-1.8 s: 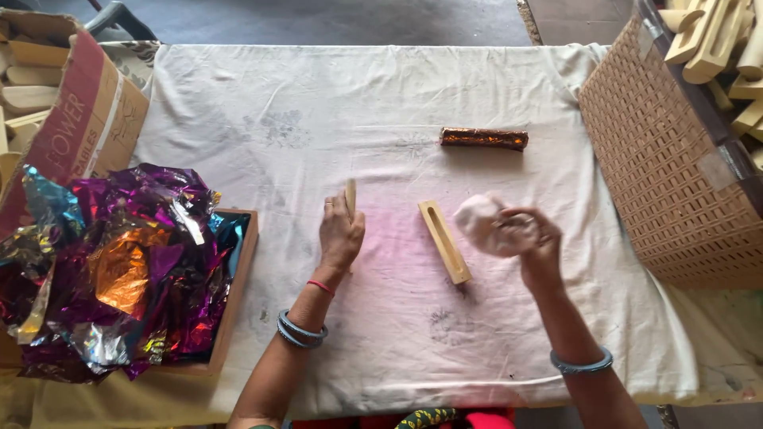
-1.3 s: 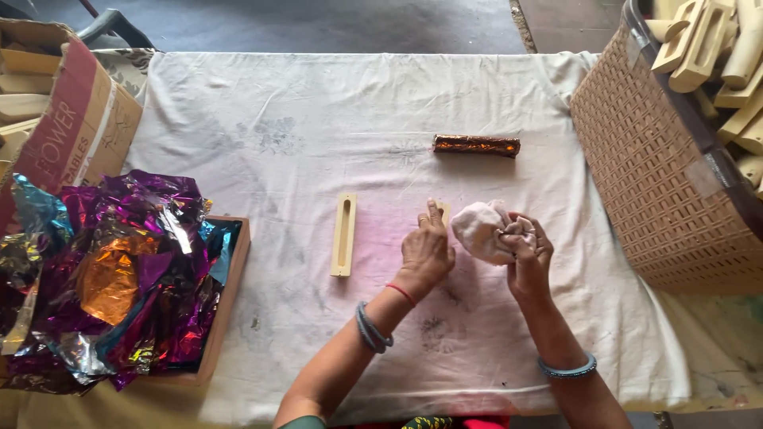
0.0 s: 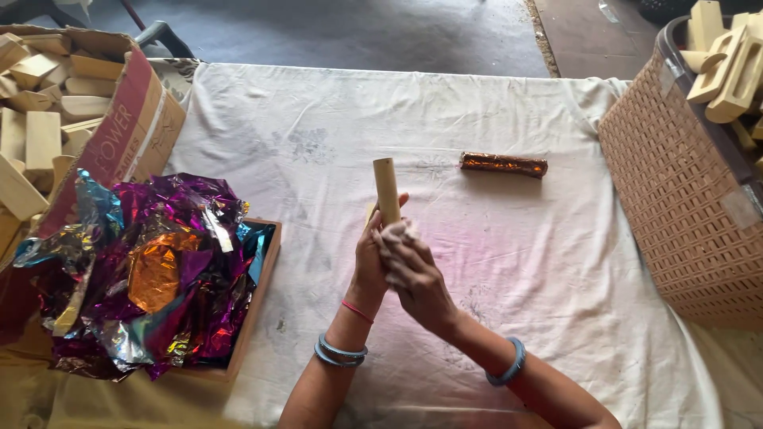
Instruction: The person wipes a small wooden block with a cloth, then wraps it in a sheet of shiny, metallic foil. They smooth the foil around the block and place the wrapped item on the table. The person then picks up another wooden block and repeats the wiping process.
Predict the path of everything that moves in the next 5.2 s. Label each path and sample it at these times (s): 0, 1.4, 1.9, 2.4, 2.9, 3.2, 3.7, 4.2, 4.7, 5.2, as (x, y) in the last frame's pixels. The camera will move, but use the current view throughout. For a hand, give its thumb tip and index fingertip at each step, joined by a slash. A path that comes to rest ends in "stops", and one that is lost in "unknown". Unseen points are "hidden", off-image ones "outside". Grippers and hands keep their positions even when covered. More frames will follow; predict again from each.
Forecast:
pale pink cloth: (395, 242) (423, 207) (429, 196) (429, 272) (417, 229) (431, 205) (421, 225) (415, 217) (410, 275) (403, 193)
slotted half-round wooden block: (368, 224) (368, 224) (368, 224) (383, 226) (396, 228) (404, 229) (408, 223) (399, 226) (394, 233) (395, 238)
slotted half-round wooden block: (389, 205) (412, 219) (411, 216) (395, 211) (395, 223) (393, 208) (393, 211) (382, 210) stops
left hand: (376, 216)/(395, 194) (406, 220)/(413, 203) (401, 218)/(413, 206) (393, 209)/(392, 192) (393, 236)/(382, 226) (409, 212)/(414, 201) (409, 209)/(410, 189) (396, 207)/(400, 186) (390, 203)/(396, 188) (392, 205)/(401, 202)
right hand: (393, 271)/(384, 252) (412, 218)/(414, 189) (422, 211)/(422, 186) (426, 272)/(419, 267) (416, 229)/(409, 219) (432, 213)/(428, 195) (414, 237)/(417, 213) (415, 221)/(413, 205) (407, 282)/(396, 275) (397, 202)/(396, 186)

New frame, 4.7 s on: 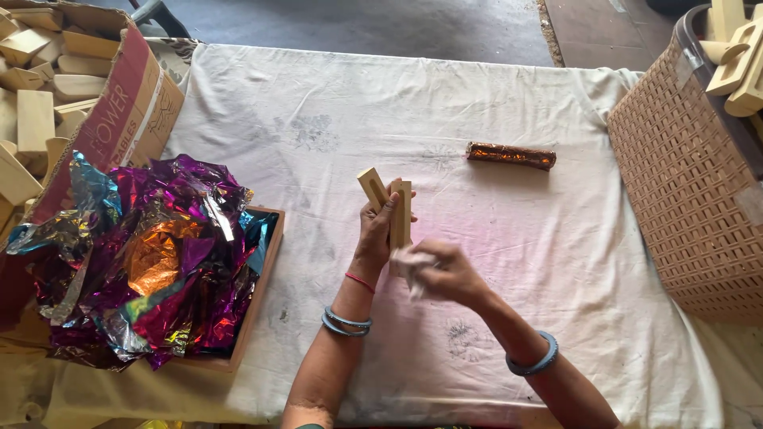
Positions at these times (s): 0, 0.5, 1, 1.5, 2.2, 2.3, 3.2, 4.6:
pale pink cloth: (412, 268) (406, 185) (393, 232) (394, 202) (412, 206) (411, 185) (498, 240) (573, 266)
slotted half-round wooden block: (401, 226) (402, 232) (394, 203) (404, 180) (412, 207) (413, 227) (403, 236) (412, 221)
slotted half-round wooden block: (379, 203) (381, 206) (379, 201) (381, 209) (392, 209) (392, 216) (387, 215) (406, 223)
left hand: (393, 195)/(399, 180) (395, 197)/(403, 194) (381, 196)/(399, 190) (386, 199)/(397, 193) (396, 194)/(415, 190) (396, 199)/(414, 196) (366, 192)/(398, 183) (426, 208)/(424, 211)
right hand: (409, 275)/(398, 268) (400, 195)/(399, 178) (399, 249)/(388, 224) (396, 197)/(388, 177) (405, 215)/(395, 197) (403, 193)/(395, 176) (494, 240)/(502, 232) (421, 256)/(430, 234)

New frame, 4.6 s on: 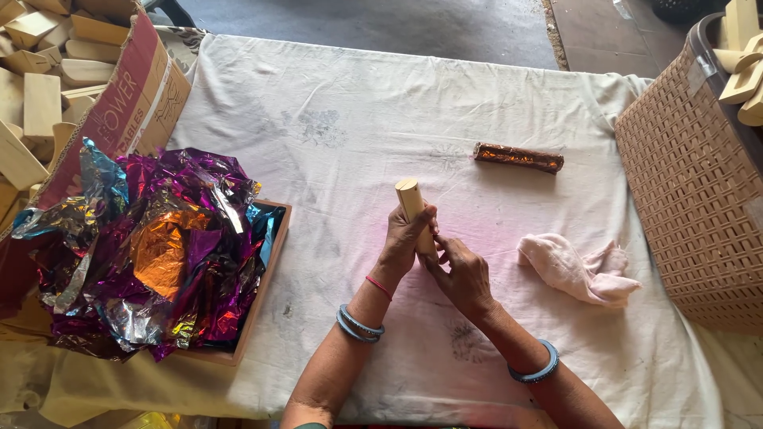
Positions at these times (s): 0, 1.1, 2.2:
slotted half-round wooden block: (417, 219) (437, 221) (435, 223)
slotted half-round wooden block: (411, 222) (439, 215) (435, 228)
left hand: (432, 207)/(430, 210) (414, 228)/(409, 194) (418, 224)/(409, 211)
right hand: (425, 255)/(435, 234) (461, 244)/(462, 215) (460, 235)/(462, 210)

